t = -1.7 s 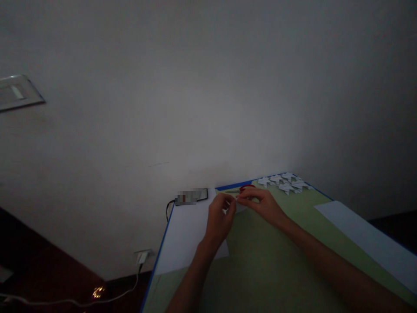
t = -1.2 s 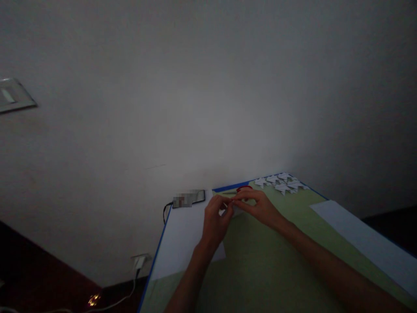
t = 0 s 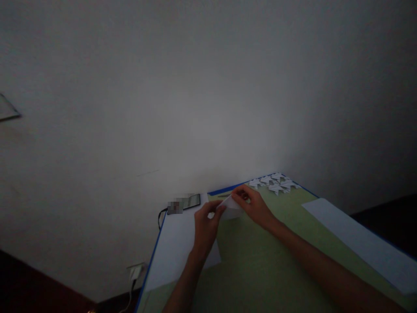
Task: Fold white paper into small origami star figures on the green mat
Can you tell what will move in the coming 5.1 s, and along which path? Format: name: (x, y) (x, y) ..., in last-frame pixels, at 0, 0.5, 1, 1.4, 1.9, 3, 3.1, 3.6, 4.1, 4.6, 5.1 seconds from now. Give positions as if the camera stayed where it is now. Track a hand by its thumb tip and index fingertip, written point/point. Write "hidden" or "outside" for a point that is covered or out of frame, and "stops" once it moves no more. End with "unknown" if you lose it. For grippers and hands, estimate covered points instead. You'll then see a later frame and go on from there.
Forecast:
small folded white paper: (230, 206) (229, 209) (229, 210) (229, 209) (230, 211) (225, 202) (226, 201) (228, 198) (227, 197) (227, 204) (227, 200)
left hand: (224, 206)/(223, 203) (224, 206)/(224, 204) (226, 210)/(229, 208) (227, 211)/(229, 213) (227, 210)/(229, 213) (222, 206)/(222, 202) (224, 207)/(225, 203) (224, 207)/(225, 204) (226, 209)/(227, 209) (226, 209)/(228, 212) (220, 206)/(222, 209)
right hand: (233, 194)/(232, 195) (231, 199)/(230, 199) (230, 207)/(228, 207) (231, 209)/(231, 210) (234, 209)/(234, 209) (231, 202)/(232, 204) (229, 206)/(230, 207) (230, 206)/(226, 206) (230, 208)/(227, 209) (231, 208)/(229, 210) (235, 203)/(232, 205)

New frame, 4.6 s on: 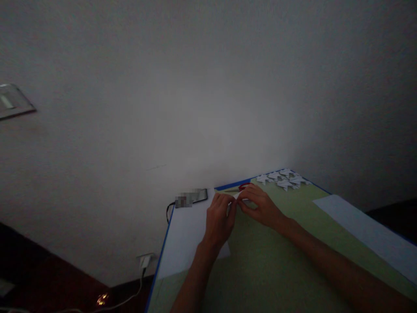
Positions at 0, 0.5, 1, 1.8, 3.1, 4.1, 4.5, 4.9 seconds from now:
left hand: (235, 203)/(237, 206) (229, 200)/(230, 203) (228, 200)/(228, 202) (234, 203)/(235, 204) (223, 193)/(221, 195) (236, 203)/(234, 205) (231, 199)/(230, 202) (233, 200)/(230, 201)
right hand: (239, 202)/(238, 204) (243, 197)/(241, 199) (247, 192)/(243, 193) (243, 195)/(240, 195) (244, 190)/(245, 179) (243, 194)/(243, 178) (242, 195)/(241, 188) (242, 194)/(242, 187)

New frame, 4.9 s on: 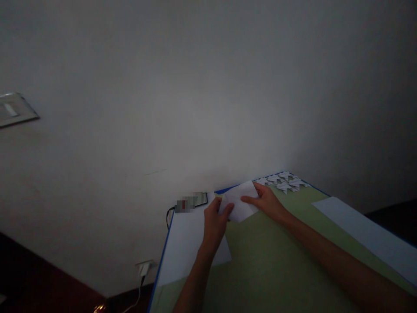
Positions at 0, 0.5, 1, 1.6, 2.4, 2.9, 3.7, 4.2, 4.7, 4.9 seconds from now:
small folded white paper: (239, 202) (231, 188) (233, 187) (235, 199) (250, 217) (249, 216) (245, 211) (243, 205) stops
left hand: (233, 204)/(230, 204) (226, 197)/(220, 200) (220, 195)/(223, 200) (221, 197)/(222, 204) (238, 221)/(236, 219) (246, 230)/(240, 219) (241, 222)/(231, 203) (237, 205)/(232, 207) (231, 200)/(230, 207) (231, 200)/(229, 209)
right hand: (242, 198)/(242, 190) (236, 201)/(236, 191) (234, 206)/(236, 206) (241, 194)/(239, 194) (249, 203)/(248, 203) (247, 206)/(243, 200) (245, 205)/(240, 185) (244, 204)/(242, 194) (242, 201)/(240, 198) (242, 199)/(240, 192)

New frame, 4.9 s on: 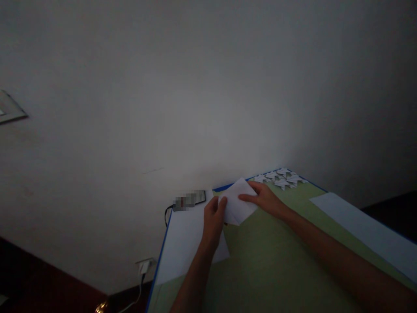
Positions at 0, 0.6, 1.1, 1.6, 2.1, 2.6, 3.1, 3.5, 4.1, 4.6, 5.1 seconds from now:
small folded white paper: (237, 202) (237, 204) (232, 209) (231, 208) (232, 208) (235, 211) (234, 210) (233, 210) (233, 210) (234, 199) (237, 214)
left hand: (228, 198)/(226, 207) (228, 197)/(228, 203) (222, 195)/(226, 202) (223, 196)/(222, 203) (223, 195)/(224, 200) (226, 196)/(228, 201) (224, 196)/(226, 200) (226, 196)/(228, 200) (227, 197)/(225, 199) (222, 197)/(221, 202) (227, 197)/(227, 191)
right hand: (240, 196)/(238, 189) (239, 199)/(237, 194) (244, 200)/(229, 201) (240, 198)/(230, 199) (236, 202)/(233, 197) (235, 202)/(232, 200) (235, 205)/(227, 194) (236, 205)/(224, 194) (234, 203)/(227, 192) (236, 193)/(234, 189) (234, 204)/(228, 187)

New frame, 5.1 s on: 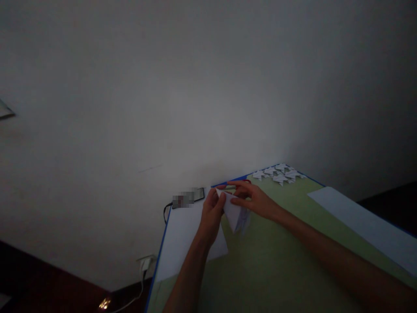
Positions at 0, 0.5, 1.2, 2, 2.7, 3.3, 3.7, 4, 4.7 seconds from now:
small folded white paper: (235, 210) (227, 204) (232, 201) (234, 206) (233, 200) stops
left hand: (225, 194)/(225, 188) (214, 190)/(210, 192) (225, 196)/(222, 194) (229, 196)/(228, 200) (226, 195)/(216, 185) (217, 190)/(215, 189) (217, 190)/(214, 189) (226, 194)/(228, 192) (214, 188)/(219, 191)
right hand: (231, 200)/(226, 184) (230, 197)/(225, 191) (233, 196)/(228, 189) (231, 198)/(226, 195) (235, 190)/(234, 191) stops

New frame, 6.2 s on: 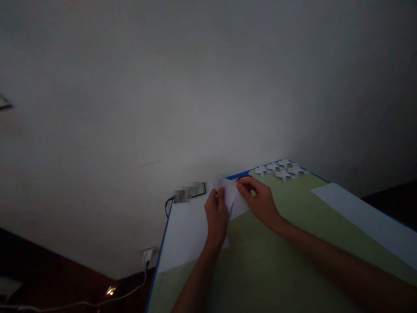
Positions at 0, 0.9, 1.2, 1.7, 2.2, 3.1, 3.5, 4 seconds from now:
small folded white paper: (232, 197) (231, 196) (232, 197) (230, 199) (228, 205) (227, 211) stops
left hand: (222, 188)/(225, 197) (221, 190)/(226, 200) (221, 188)/(225, 198) (215, 186)/(220, 196) (213, 186)/(216, 193) (206, 185)/(211, 192) (208, 186)/(212, 193) (207, 186)/(214, 196)
right hand: (238, 185)/(236, 186) (239, 190)/(238, 192) (239, 190)/(238, 191) (239, 190)/(238, 192) (234, 195)/(233, 196) (231, 199)/(232, 202) stops

